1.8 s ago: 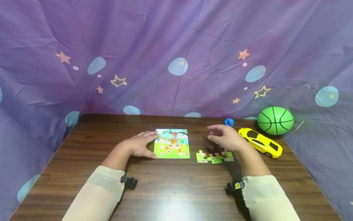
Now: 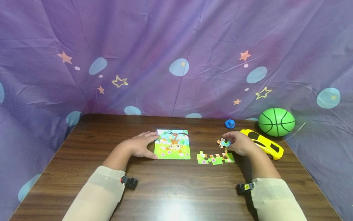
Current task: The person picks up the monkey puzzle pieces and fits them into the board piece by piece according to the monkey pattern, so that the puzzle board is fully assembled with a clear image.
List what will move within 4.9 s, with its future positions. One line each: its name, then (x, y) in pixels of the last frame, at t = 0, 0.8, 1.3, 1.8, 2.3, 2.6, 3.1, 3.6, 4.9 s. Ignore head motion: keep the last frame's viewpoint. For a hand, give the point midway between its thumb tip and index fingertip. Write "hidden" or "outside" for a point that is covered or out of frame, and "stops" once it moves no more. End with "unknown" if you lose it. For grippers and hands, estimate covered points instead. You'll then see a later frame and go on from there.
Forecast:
blue and orange puzzle piece: (224, 143) (194, 138) (180, 138) (181, 140) (181, 141) stops
right hand: (228, 143) (198, 135) (187, 136) (187, 140) (185, 141) (185, 142) (186, 142) (185, 141) (191, 143)

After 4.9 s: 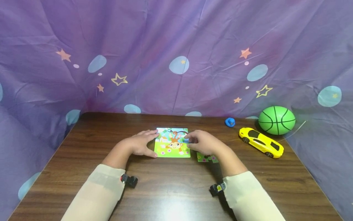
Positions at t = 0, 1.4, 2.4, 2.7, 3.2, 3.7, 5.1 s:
green corner puzzle piece with pink flower: (202, 158) (201, 157) (201, 157) (202, 156) (191, 153) (166, 147) (161, 149)
right hand: (191, 141) (208, 156) (207, 155) (207, 154) (195, 148) (174, 144) (169, 148)

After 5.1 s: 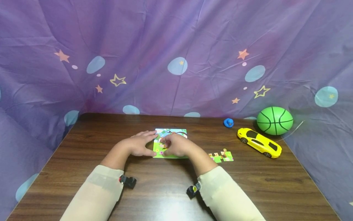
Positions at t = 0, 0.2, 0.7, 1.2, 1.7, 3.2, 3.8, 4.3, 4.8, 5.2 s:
green edge puzzle piece with flower and monkey face: (216, 158) (216, 158) (216, 158) (216, 158) (216, 158) (214, 158) (214, 158) (212, 157) (192, 150) (177, 148)
right hand: (167, 149) (167, 149) (168, 149) (168, 148) (168, 149) (218, 154) (219, 156) (217, 154) (199, 147) (184, 144)

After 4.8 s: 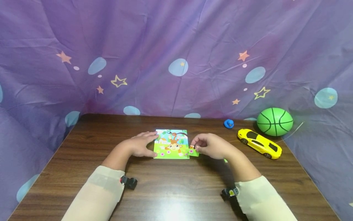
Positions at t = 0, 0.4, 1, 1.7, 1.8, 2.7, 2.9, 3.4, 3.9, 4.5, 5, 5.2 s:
green edge puzzle piece with flower and monkey face: (193, 151) (177, 149) (170, 149) (171, 151) stops
right hand: (199, 148) (185, 145) (177, 146) (178, 151) (178, 150) (177, 150) (177, 151) (177, 151) (177, 150) (203, 141) (230, 148) (231, 151)

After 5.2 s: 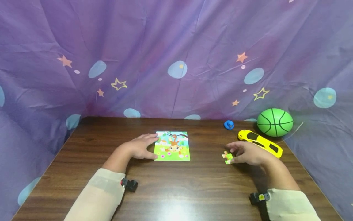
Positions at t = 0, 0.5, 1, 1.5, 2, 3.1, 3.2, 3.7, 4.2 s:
green corner puzzle piece with orange and white patches: (228, 158) (228, 158) (229, 157) (211, 153) (191, 147) (183, 150) (183, 151) (184, 154) (184, 154)
right hand: (232, 153) (232, 155) (230, 154) (214, 147) (196, 142) (188, 147) (188, 148) (189, 151) (188, 152)

